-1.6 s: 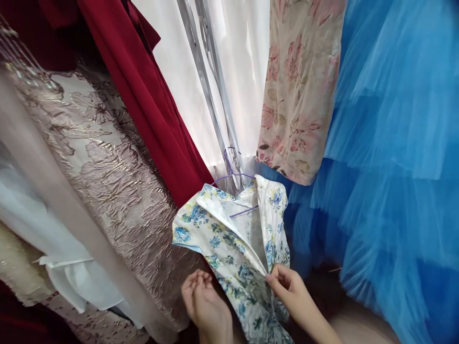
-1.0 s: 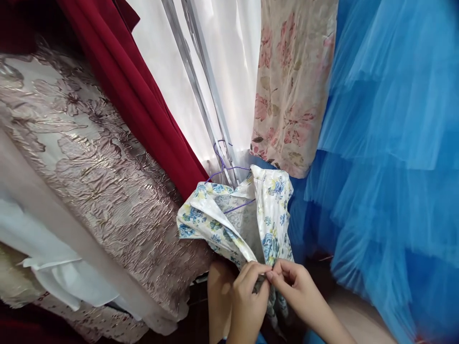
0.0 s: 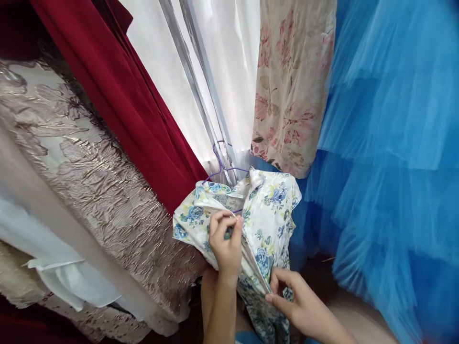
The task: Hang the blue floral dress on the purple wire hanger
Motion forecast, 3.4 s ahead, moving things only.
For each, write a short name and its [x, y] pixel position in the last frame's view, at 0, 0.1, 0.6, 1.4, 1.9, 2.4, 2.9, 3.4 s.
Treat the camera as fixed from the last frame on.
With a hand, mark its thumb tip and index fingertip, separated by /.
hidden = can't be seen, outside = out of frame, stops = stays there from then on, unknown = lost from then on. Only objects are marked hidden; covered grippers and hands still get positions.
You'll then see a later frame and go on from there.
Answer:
blue floral dress: [252, 244] [254, 245] [252, 239] [239, 241] [230, 237] [275, 271] [270, 270] [246, 257]
left hand: [241, 221]/[241, 225] [236, 200]/[235, 203] [234, 192]/[234, 192] [227, 203]/[235, 194] [165, 208]/[157, 207] [244, 234]/[248, 238] [253, 259]/[256, 263] [182, 264]/[193, 261]
right hand: [269, 297]/[276, 299] [270, 301]/[276, 301] [267, 277]/[271, 285] [234, 204]/[236, 209] [252, 239]/[254, 244] [252, 265]/[250, 250] [266, 213]/[266, 220] [241, 203]/[243, 207]

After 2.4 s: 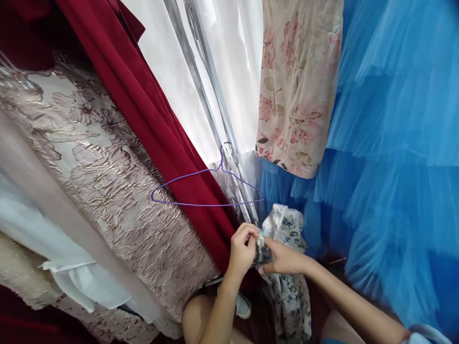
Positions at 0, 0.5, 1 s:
blue floral dress: [285, 272] [281, 271] [255, 258]
left hand: [253, 235]/[257, 239] [263, 260]/[265, 264] [191, 265]/[201, 262]
right hand: [261, 266]/[258, 251] [275, 214]/[275, 220] [249, 203]/[251, 208]

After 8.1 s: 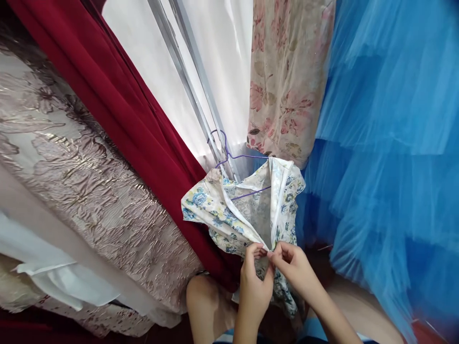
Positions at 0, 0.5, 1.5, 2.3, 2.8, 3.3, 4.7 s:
blue floral dress: [247, 229] [249, 226] [246, 220] [254, 221] [260, 221] [270, 213] [243, 245]
left hand: [269, 260]/[264, 247] [270, 259]/[265, 256] [270, 275]/[270, 278] [216, 175]/[220, 178] [198, 198]/[200, 203] [245, 204]/[246, 209] [189, 214]/[193, 218]
right hand: [267, 253]/[278, 264] [267, 254]/[276, 266] [231, 176]/[241, 185] [237, 192]/[242, 197] [251, 218]/[253, 222] [257, 238]/[250, 220] [253, 176]/[253, 180]

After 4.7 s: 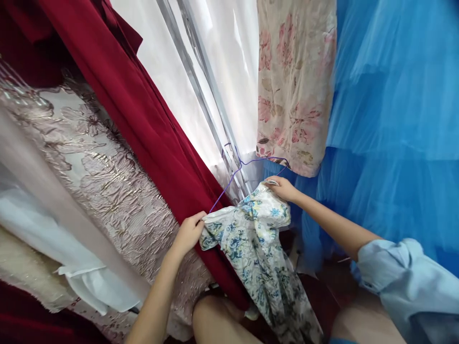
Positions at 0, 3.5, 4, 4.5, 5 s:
blue floral dress: [260, 253] [244, 263] [245, 257] [257, 242] [255, 237]
purple wire hanger: [242, 174] hidden [233, 176] stops
right hand: [266, 184]/[266, 187] [284, 291]/[276, 271] [271, 263]/[276, 277] [279, 276]/[289, 293] [277, 277]/[282, 285]

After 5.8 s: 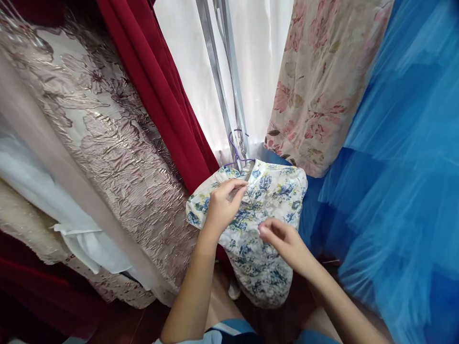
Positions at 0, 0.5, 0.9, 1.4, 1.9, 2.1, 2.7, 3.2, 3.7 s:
blue floral dress: [252, 225] [248, 231] [248, 228] [250, 216] [262, 225] [268, 264] [279, 250] [239, 236] [240, 233]
purple wire hanger: [239, 161] [239, 161] [239, 161] [239, 161] [239, 161] [239, 161] [239, 161] [239, 161] [244, 178]
left hand: [244, 190]/[249, 186] [241, 189]/[245, 185] [243, 190]/[248, 187] [199, 173]/[195, 171] [222, 220]/[221, 220] [255, 222]/[256, 223] [258, 248]/[261, 248] [176, 217]/[188, 212] [201, 179]/[204, 169]
right hand: [263, 228]/[262, 235] [245, 193]/[247, 198] [250, 194]/[250, 201] [256, 205]/[261, 212] [261, 238]/[259, 237] [256, 247]/[255, 246] [279, 196]/[276, 201] [263, 189]/[256, 189] [264, 198]/[258, 203]

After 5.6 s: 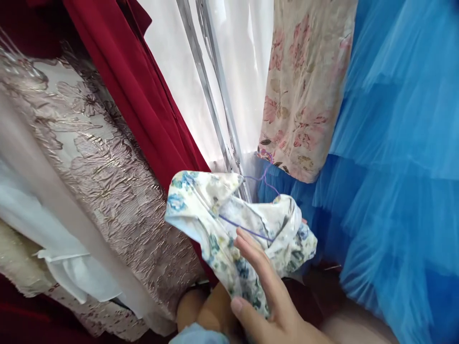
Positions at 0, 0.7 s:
right hand: [236, 308]/[238, 240] [272, 268]/[267, 253]

